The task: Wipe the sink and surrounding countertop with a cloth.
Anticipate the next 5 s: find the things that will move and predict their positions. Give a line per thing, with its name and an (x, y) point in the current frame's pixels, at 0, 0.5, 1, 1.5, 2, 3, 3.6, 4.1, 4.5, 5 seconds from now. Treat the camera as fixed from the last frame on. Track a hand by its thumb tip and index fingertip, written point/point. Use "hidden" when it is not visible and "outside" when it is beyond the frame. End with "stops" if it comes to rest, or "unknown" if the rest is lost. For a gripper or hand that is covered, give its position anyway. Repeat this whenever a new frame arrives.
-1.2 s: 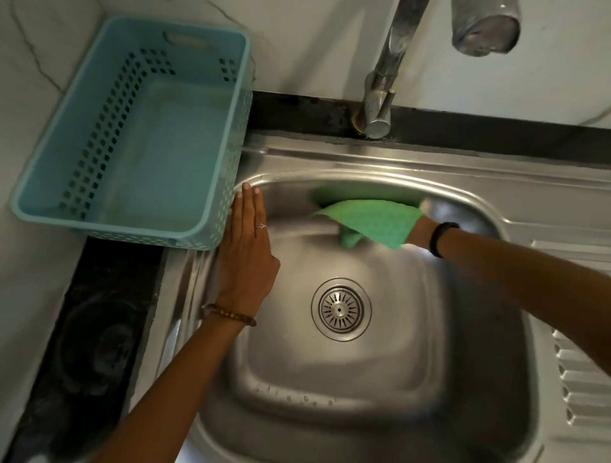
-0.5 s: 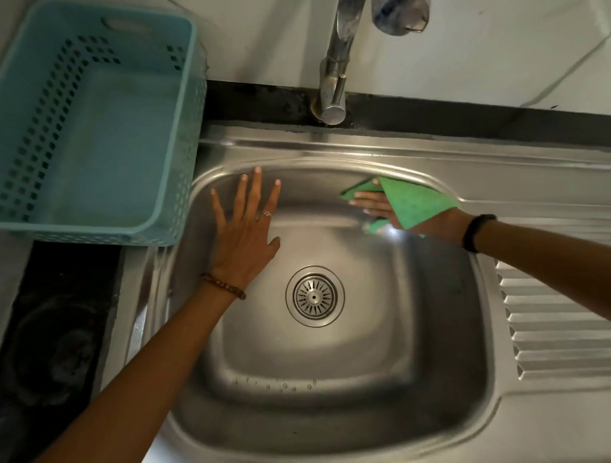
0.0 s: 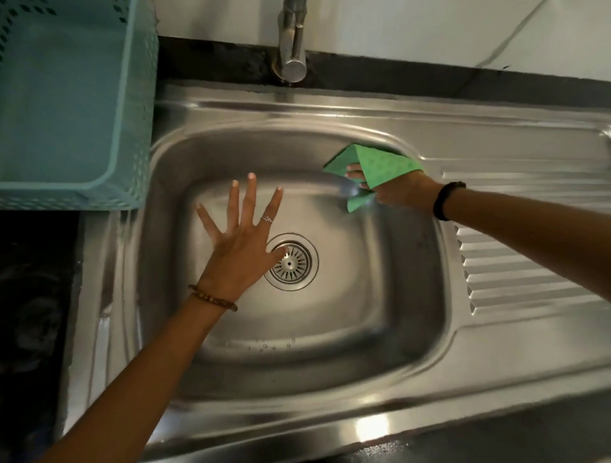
green cleaning cloth: (374, 169) (402, 239) (407, 224) (404, 234) (335, 344) (190, 348) (177, 325) (177, 230) (182, 184) (237, 216)
left hand: (288, 249)/(279, 185) (318, 386)/(312, 308) (314, 411)/(308, 340) (280, 404)/(275, 342) (259, 406)/(250, 338) (192, 412)/(122, 318) (168, 406)/(116, 290) (168, 380)/(149, 246) (172, 367)/(138, 249) (160, 286)/(147, 238)
right hand: (370, 189)/(355, 167) (394, 280)/(411, 257) (401, 256)/(410, 239) (395, 259)/(399, 241) (329, 355)/(348, 337) (191, 362)/(193, 370) (175, 349)/(179, 333) (170, 223)/(163, 224) (196, 182)/(173, 199) (290, 195)/(241, 187)

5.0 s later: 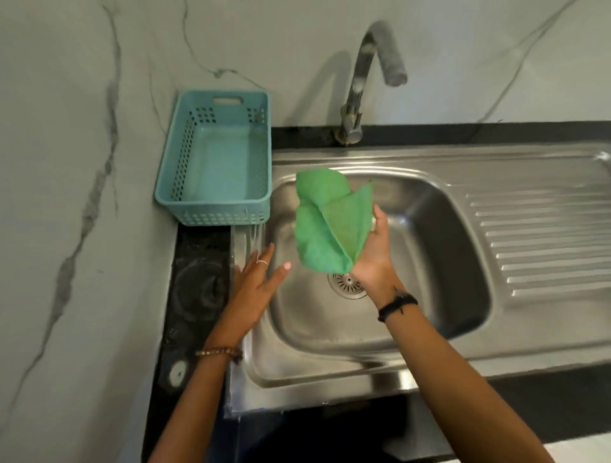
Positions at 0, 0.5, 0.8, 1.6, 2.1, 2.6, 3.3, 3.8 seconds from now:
green cleaning cloth: (331, 220) (382, 253) (400, 234) (424, 224) (422, 213) (408, 247) (389, 271) (335, 234)
left hand: (289, 262)/(273, 239) (353, 226)/(360, 218) (370, 195)/(379, 194) (392, 190)/(376, 185) (380, 277)/(393, 272) (371, 262)/(371, 257) (353, 293)/(360, 280) (309, 249)/(307, 214)
right hand: (366, 202)/(333, 202) (442, 195)/(389, 213) (462, 196)/(404, 212) (421, 200)/(408, 199) (443, 188)/(431, 182) (414, 228)/(413, 221) (390, 268)/(383, 246) (349, 234)/(338, 200)

